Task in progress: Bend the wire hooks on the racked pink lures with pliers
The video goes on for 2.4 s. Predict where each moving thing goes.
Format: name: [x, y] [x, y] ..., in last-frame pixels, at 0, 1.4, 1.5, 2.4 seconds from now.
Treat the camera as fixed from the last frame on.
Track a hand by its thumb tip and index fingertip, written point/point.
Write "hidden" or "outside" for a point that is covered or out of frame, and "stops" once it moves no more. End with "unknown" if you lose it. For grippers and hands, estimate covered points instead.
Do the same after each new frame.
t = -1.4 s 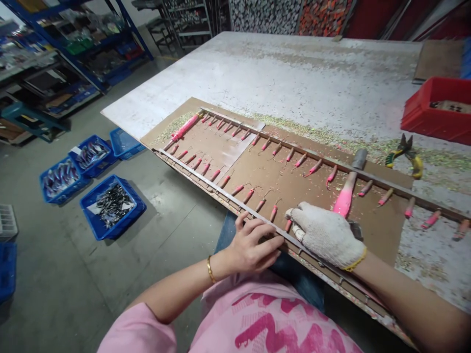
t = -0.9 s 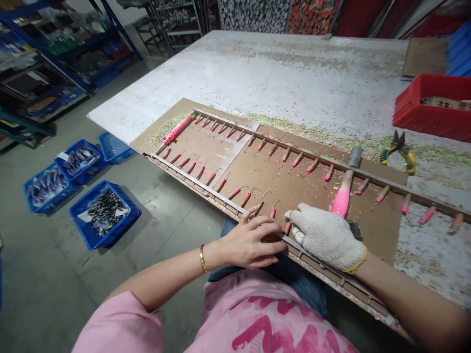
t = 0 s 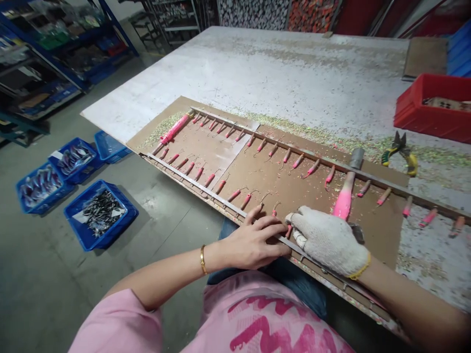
gray metal pliers: [325, 227] [321, 226] [321, 226] [292, 203]
left hand: [276, 259]/[290, 253] [274, 249]/[286, 249] [274, 249]/[286, 248] [248, 233]/[248, 224]
right hand: [292, 226]/[296, 229] [288, 225]/[289, 225] [287, 224]/[289, 225] [273, 210]/[263, 205]

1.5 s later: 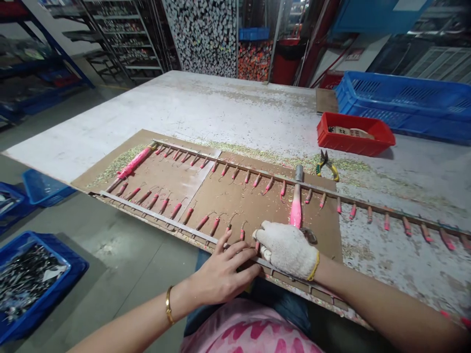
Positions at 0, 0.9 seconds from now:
gray metal pliers: [286, 238] [259, 221]
left hand: [249, 273]/[260, 268] [222, 261]/[221, 252]
right hand: [258, 243]/[261, 243] [244, 232]/[235, 228]

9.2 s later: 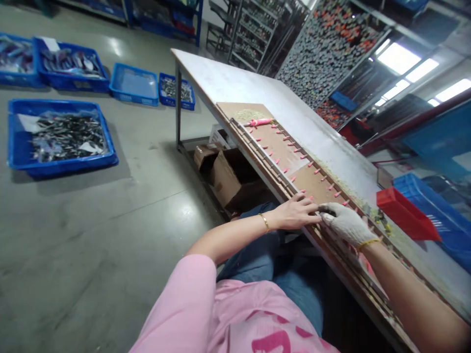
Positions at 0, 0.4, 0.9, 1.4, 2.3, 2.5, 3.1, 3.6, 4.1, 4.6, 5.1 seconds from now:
gray metal pliers: [330, 213] [327, 216] [334, 215] [317, 209] [311, 187] [293, 177] [292, 177] [291, 178] [291, 179] [283, 170] [281, 172]
left hand: [310, 218]/[318, 220] [303, 223]/[309, 224] [282, 201]/[285, 199] [295, 209]/[296, 209] [266, 179]/[265, 177] [265, 179]/[264, 178] [271, 180]/[271, 181] [272, 182]/[272, 181] [272, 183]/[273, 182] [259, 172]/[258, 170] [265, 172]/[262, 172]
right hand: [321, 213]/[315, 211] [318, 214]/[308, 213] [325, 210]/[314, 207] [302, 207]/[296, 208] [296, 182]/[287, 182] [279, 173]/[274, 175] [278, 175]/[274, 179] [278, 174]/[274, 179] [277, 176]/[273, 179] [269, 167]/[265, 170] [268, 169]/[265, 173]

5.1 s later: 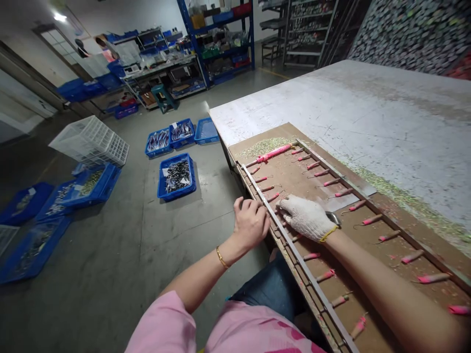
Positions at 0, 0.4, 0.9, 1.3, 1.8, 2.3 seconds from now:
left hand: [271, 218]/[268, 217] [270, 219]/[269, 217] [277, 225]/[273, 222] [279, 228]/[275, 226] [275, 224]/[273, 223] [272, 219]/[270, 217]

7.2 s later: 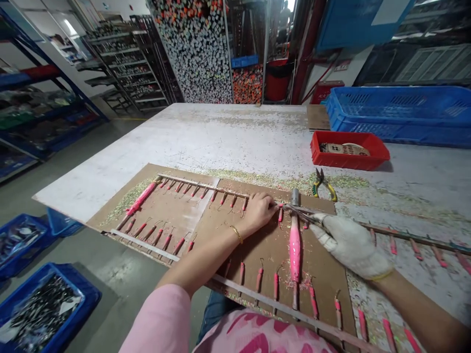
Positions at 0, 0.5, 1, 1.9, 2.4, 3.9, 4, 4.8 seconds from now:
gray metal pliers: [312, 220] [307, 216] [300, 214] [304, 213] [313, 208] [314, 207] [303, 219] [316, 207]
right hand: [314, 226]/[314, 222] [308, 219]/[312, 215] [307, 219]/[312, 217] [310, 217]/[313, 213] [308, 213]/[310, 207] [311, 220]/[307, 205] [310, 222]/[303, 209] [312, 218]/[306, 204]

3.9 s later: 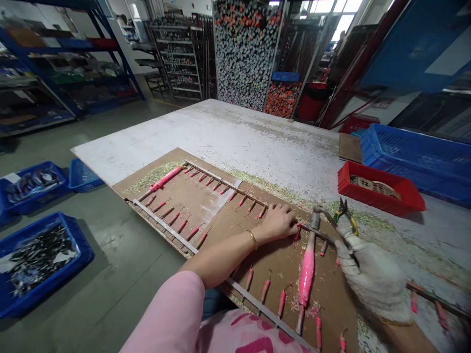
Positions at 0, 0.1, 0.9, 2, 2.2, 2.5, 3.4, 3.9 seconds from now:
gray metal pliers: [339, 234] [323, 244] [342, 236] [331, 249] [326, 246] [322, 242] [319, 240] [333, 237]
right hand: [333, 247]/[331, 231] [331, 249]/[325, 234] [334, 245]/[330, 230] [335, 249]/[330, 235] [333, 250]/[326, 235] [334, 249]/[325, 235] [328, 246]/[319, 231] [326, 244]/[322, 230]

